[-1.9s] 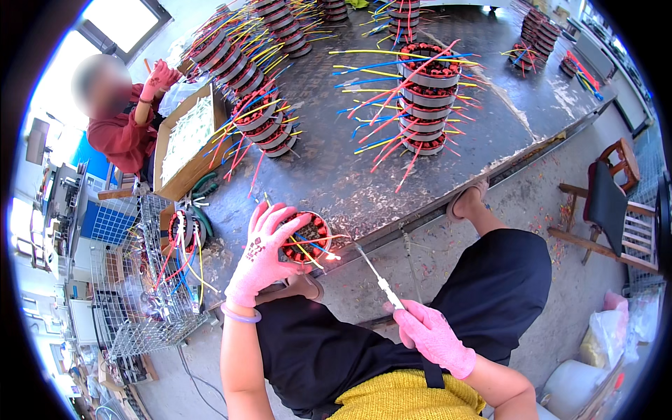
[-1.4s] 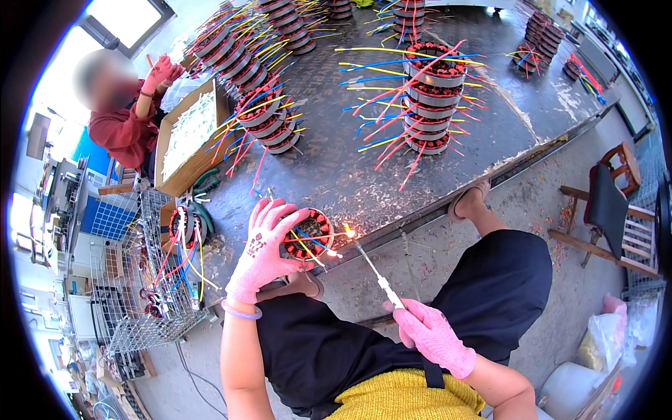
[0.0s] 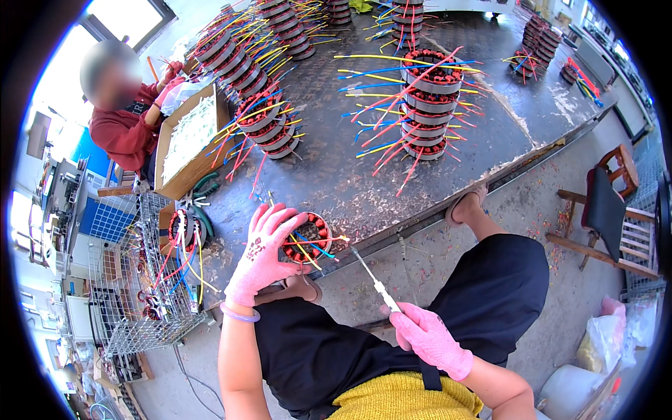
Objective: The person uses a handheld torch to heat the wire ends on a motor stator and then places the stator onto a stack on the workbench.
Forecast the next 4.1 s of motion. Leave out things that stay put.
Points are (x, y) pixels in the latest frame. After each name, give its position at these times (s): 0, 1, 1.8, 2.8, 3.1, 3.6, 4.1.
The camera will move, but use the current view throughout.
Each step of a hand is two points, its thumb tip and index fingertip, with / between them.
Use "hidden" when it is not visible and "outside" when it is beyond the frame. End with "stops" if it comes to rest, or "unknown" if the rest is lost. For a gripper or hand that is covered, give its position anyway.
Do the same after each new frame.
handheld torch with white handle: (380, 289) (380, 288) (380, 288) (385, 287) (406, 283) (448, 262) (450, 257)
motor stator with colored wires: (304, 237) hidden (305, 237) (308, 238) (294, 240) (243, 100) (251, 103)
right hand: (394, 315)/(383, 315) (393, 315)/(382, 314) (393, 315)/(382, 314) (397, 314)/(384, 312) (420, 313)/(403, 307) (458, 292)/(456, 311) (458, 288)/(454, 302)

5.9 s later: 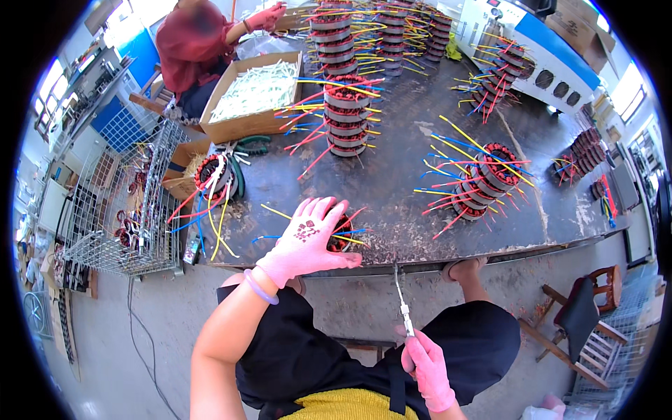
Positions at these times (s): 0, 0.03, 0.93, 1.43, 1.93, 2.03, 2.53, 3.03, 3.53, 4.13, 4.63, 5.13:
handheld torch with white handle: (405, 311) (405, 310) (380, 316) (378, 316) (376, 316) stops
left hand: (353, 262)/(344, 201) (355, 262)/(344, 201) (325, 257)/(340, 201) stops
right hand: (409, 338)/(396, 330) (410, 338)/(396, 330) (386, 345)/(375, 337) (386, 345)/(373, 338) (383, 345)/(371, 338) stops

